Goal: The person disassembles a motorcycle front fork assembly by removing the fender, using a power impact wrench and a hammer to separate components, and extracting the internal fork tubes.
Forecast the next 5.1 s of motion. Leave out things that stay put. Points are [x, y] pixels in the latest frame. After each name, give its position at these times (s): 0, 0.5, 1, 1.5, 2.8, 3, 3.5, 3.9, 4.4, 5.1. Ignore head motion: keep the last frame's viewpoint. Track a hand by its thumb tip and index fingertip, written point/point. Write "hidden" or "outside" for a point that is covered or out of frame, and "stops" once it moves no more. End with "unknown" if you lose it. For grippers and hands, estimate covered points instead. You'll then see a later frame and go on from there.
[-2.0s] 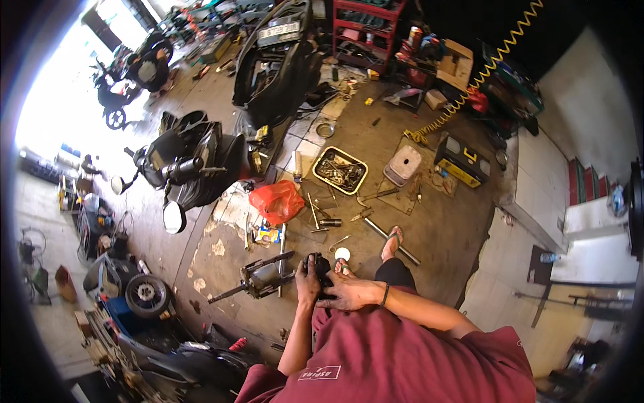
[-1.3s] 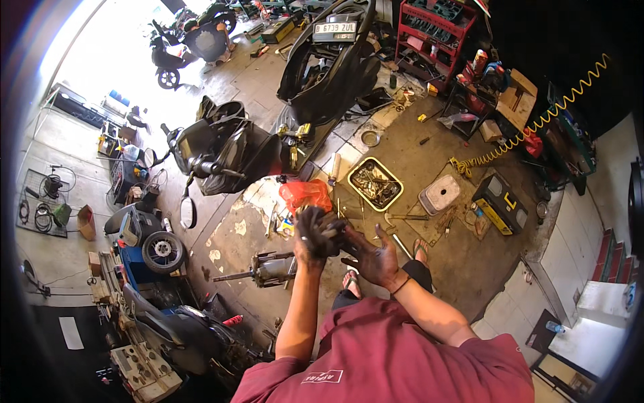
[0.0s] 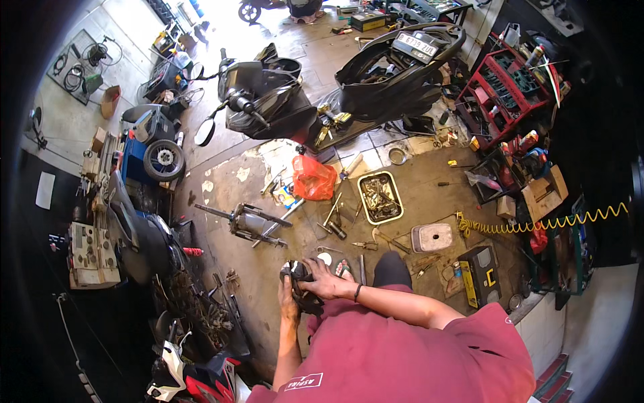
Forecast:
dark cloth rag: [302, 283] [290, 265] [320, 240] [378, 223] [376, 321] [370, 322] [363, 306] [344, 223] [359, 214] [343, 226]
small plastic stool: [432, 237] [432, 237] [432, 237] [432, 237] [432, 237] [432, 237] [432, 237] [432, 237] [431, 243] [411, 240]
left hand: [285, 277]/[293, 268] [290, 269]/[286, 256] [306, 237]/[309, 232] [350, 219]/[364, 214] [342, 328]/[360, 309] [338, 330]/[354, 312] [351, 298]/[351, 280] [354, 269]/[361, 245] [416, 251]/[426, 261] [402, 246]/[407, 255]
right hand: [302, 285]/[298, 266] [297, 269]/[293, 243] [318, 239]/[307, 214] [412, 193]/[389, 168] [397, 319]/[374, 322] [392, 322]/[369, 325] [382, 301]/[361, 312] [341, 224]/[335, 222] [359, 215]/[354, 212] [341, 227]/[334, 224]

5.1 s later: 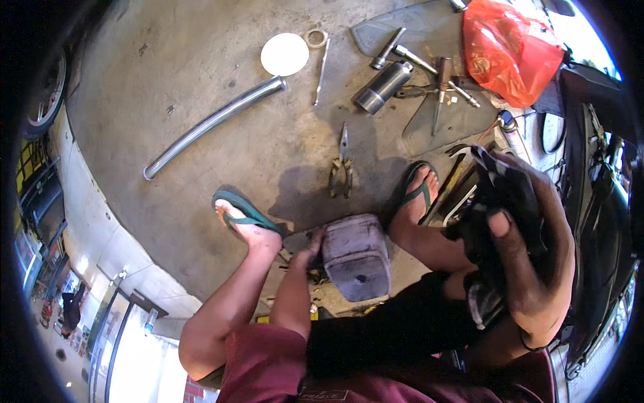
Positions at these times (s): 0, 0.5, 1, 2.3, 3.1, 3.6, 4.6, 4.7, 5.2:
dark cloth rag: [500, 227] [488, 290] [461, 294] [319, 363] [419, 336] [352, 240] [440, 200] [383, 247] [486, 214]
left hand: [344, 244]/[324, 245] [357, 211]/[335, 201] [282, 292]/[338, 282] [162, 248]/[216, 121] [246, 237]/[339, 180] [310, 201]/[377, 186] [282, 213]/[370, 180] [291, 205]/[381, 185] [306, 243]/[419, 208]
right hand: [499, 219]/[507, 162] [472, 295]/[527, 258] [459, 314]/[522, 273] [319, 357]/[315, 370] [411, 333]/[438, 335] [353, 251]/[339, 253] [428, 200]/[450, 187] [365, 244]/[382, 241] [513, 204]/[498, 192]

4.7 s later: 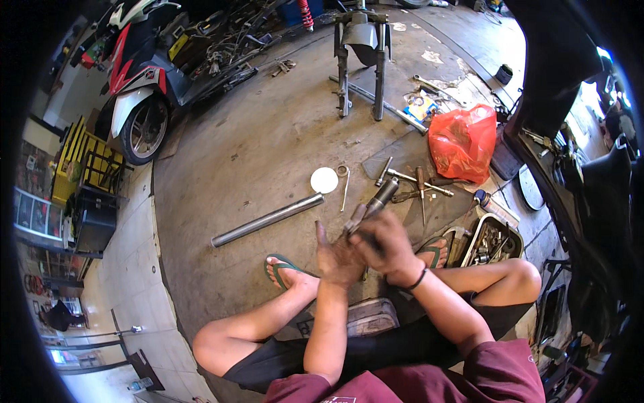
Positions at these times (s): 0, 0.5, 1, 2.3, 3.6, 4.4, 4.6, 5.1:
dark cloth rag: [366, 239] [406, 194] [358, 256] [367, 274] [385, 261] [403, 208] stops
left hand: [318, 222]/[362, 209] [322, 230]/[377, 205] [308, 248]/[355, 208] [269, 265]/[289, 205] [353, 244]/[328, 212] [326, 282]/[305, 246] [296, 256]/[289, 257] unknown
right hand: [356, 240]/[362, 228] [416, 178]/[416, 185] [362, 232]/[359, 242] [349, 272]/[354, 259] [363, 252]/[369, 247] [430, 191]/[439, 183] [451, 223]/[473, 205] [462, 359]/[468, 360]

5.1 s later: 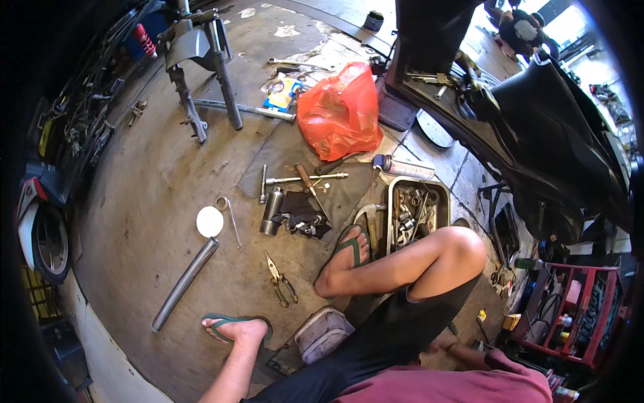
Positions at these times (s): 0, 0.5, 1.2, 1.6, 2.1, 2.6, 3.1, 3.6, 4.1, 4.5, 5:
right hand: [434, 318]/[440, 315] [414, 359]/[418, 357] [414, 356]/[416, 353] [423, 356]/[424, 352] [354, 385]/[352, 378] [346, 390]/[345, 384] [319, 382]/[317, 361] outside/[362, 365] [280, 143]/[280, 134] [222, 79]/[238, 72] [211, 81]/[218, 84]

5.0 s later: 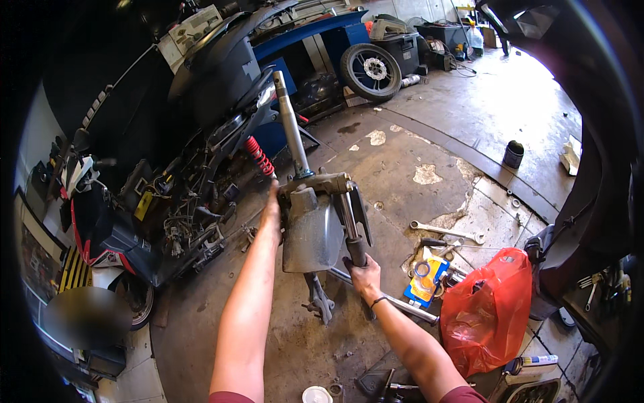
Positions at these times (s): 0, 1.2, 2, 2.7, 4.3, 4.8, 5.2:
front fork assembly with fender: [315, 222] [281, 386] outside outside outside outside outside
small round white tub: [317, 396] hidden hidden outside outside stops
long chrome socket wrench: [434, 388] [434, 388] [434, 388] [434, 388] [434, 388] [450, 389] outside
left hand: [274, 182]/[294, 190] [194, 390]/[219, 361] outside outside outside outside outside/[209, 401]
right hand: [346, 259]/[355, 259] [327, 375]/[326, 369] outside outside outside/[431, 402] outside/[478, 399] outside

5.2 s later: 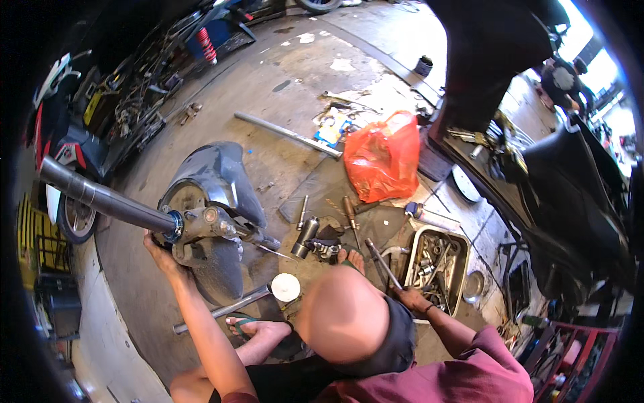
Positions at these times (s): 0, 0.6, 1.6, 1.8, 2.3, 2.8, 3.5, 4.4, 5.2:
front fork assembly with fender: [209, 214] [206, 216] [187, 223] [185, 224] [198, 225] [211, 215] [214, 210] [204, 211] [205, 228]
long chrome socket wrench: [384, 266] [390, 283] [399, 285] [402, 287] [426, 279] [426, 279] [426, 279] [426, 279] hidden
short chrome socket: hidden hidden hidden hidden hidden [322, 172] [232, 217] [229, 229] [229, 229]
left hand: [144, 231]/[157, 213] [140, 235]/[154, 217] [132, 222]/[144, 212] [131, 229]/[144, 219] [135, 243]/[149, 228] [150, 220]/[166, 210] [156, 211]/[170, 206] [152, 219]/[169, 205] [147, 244]/[158, 231]
right hand: [391, 288]/[403, 297] [400, 297]/[410, 308] [424, 283]/[434, 284] [430, 284]/[435, 284] [495, 282]/[494, 290] [326, 175]/[326, 156] [238, 206]/[251, 211] [249, 220]/[253, 167] [508, 122]/[511, 125]

